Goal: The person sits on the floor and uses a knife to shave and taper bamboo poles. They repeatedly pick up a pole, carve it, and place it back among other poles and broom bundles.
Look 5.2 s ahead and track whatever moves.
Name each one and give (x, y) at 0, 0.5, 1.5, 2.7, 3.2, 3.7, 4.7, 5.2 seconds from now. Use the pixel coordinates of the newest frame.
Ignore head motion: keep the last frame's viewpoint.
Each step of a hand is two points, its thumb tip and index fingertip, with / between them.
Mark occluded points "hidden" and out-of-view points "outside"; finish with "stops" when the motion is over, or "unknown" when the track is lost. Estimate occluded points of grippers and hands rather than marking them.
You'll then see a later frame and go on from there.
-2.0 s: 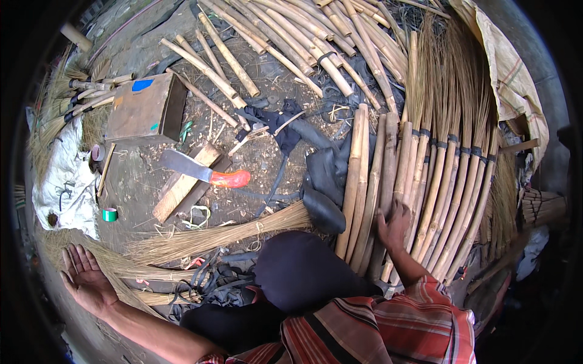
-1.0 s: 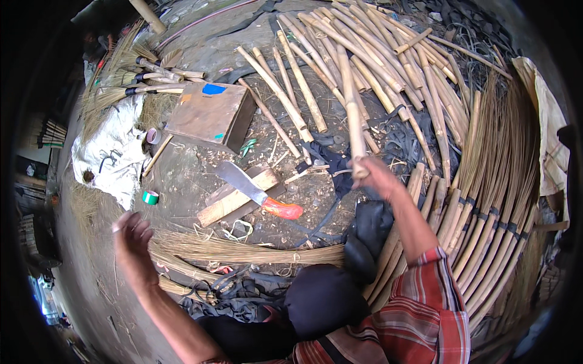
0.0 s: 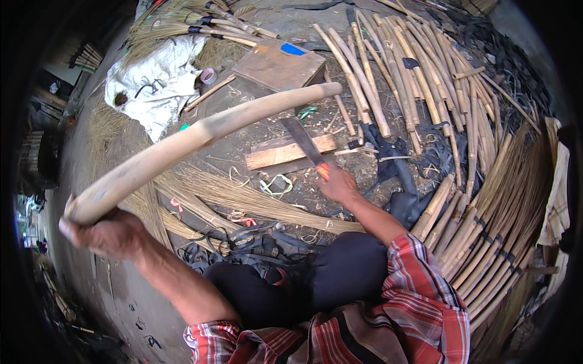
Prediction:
knife with orange handle: (309, 148) (356, 165) (290, 151) (298, 146) (294, 143) (324, 135) (323, 143) (305, 141)
bamboo pole: (208, 132) (202, 180) (206, 190) (206, 184) (198, 179) (199, 175) (193, 179) (190, 179)
left hand: (65, 229)/(75, 194) (66, 229)/(76, 213) (66, 272)/(69, 237) (66, 261)/(70, 230) (64, 216)/(77, 210) (65, 220)/(78, 202) (70, 221)/(84, 200) (68, 224)/(78, 204)
right hand: (322, 180)/(330, 171) (350, 185)/(356, 184) (312, 175)/(319, 176) (324, 172)/(329, 171) (313, 175)/(318, 173) (321, 168)/(324, 168) (320, 171)/(326, 172) (317, 174)/(323, 176)

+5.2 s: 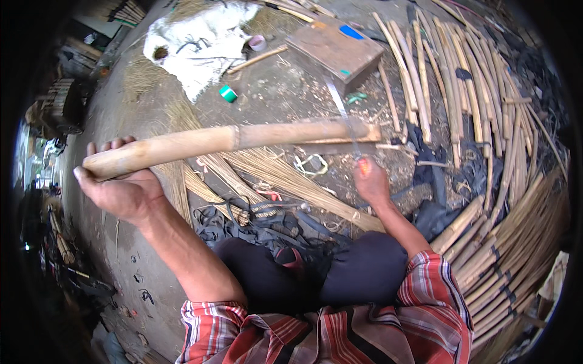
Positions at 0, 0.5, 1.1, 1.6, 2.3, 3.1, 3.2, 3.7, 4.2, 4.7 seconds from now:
knife with orange handle: (349, 126) (351, 122) (356, 137) (352, 162) stops
bamboo pole: (228, 138) (231, 131) (231, 153) (466, 154) (484, 239) stops
bamboo pole: (413, 77) (413, 77) (413, 77) (413, 77) (413, 77) (423, 119) (423, 125) (440, 142) (474, 216) (464, 270)
left hand: (80, 167)/(96, 147) (82, 159)/(100, 149) (56, 200)/(70, 172) (165, 76)/(188, 76) (187, 79)/(214, 75) (171, 90)/(203, 84) (170, 90)/(202, 83) (174, 85)/(208, 79) (192, 72)/(216, 71) (237, 69)/(253, 75)
right hand: (357, 162)/(362, 166) (352, 160)/(356, 162) (358, 161)/(384, 136) (413, 225)/(425, 218) (436, 165)/(443, 162) (433, 168)/(419, 170) (427, 167)/(415, 174) (418, 186)/(419, 188) (469, 216)/(463, 219) (432, 295)/(443, 299)

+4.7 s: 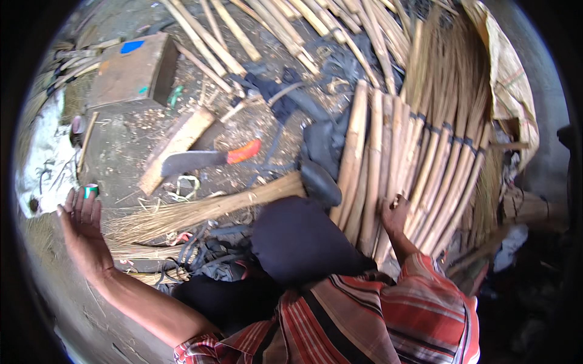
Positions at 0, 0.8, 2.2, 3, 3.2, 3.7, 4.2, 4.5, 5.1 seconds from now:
bamboo pole: (394, 164) hidden hidden hidden hidden hidden (393, 148) (393, 148) hidden
bamboo pole: hidden (255, 8) (223, 56) (159, 15) (129, 132) (164, 112) (408, 148) (403, 146) hidden
left hand: (59, 207)/(74, 190) (67, 254)/(77, 241) (56, 263)/(67, 237) (61, 243)/(68, 220) (62, 231)/(63, 205) (82, 193)/(87, 176) (129, 169)/(124, 161) (165, 190)/(143, 167) (187, 193)/(150, 175)
right hand: (385, 197)/(398, 191) (280, 61)/(288, 51) (246, 19)/(227, 34) (230, 103)/(241, 97) (256, 144)/(258, 134) (290, 130)/(292, 112) (394, 193)/(402, 191) (391, 173)/(404, 163) (303, 52)/(312, 45)

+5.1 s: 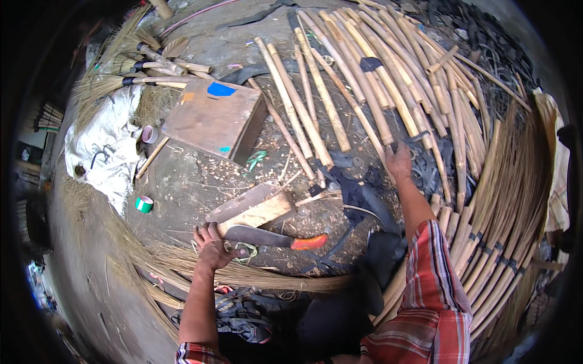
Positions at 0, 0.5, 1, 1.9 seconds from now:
bamboo pole: (363, 80) (347, 83) (316, 166) (120, 277)
left hand: (242, 256)/(211, 224) (240, 255)/(213, 221) (190, 215)/(187, 204) (74, 333)/(77, 318)
right hand: (389, 149)/(399, 142) (365, 149)/(370, 143) (343, 250)/(352, 244) (308, 256)/(310, 244)

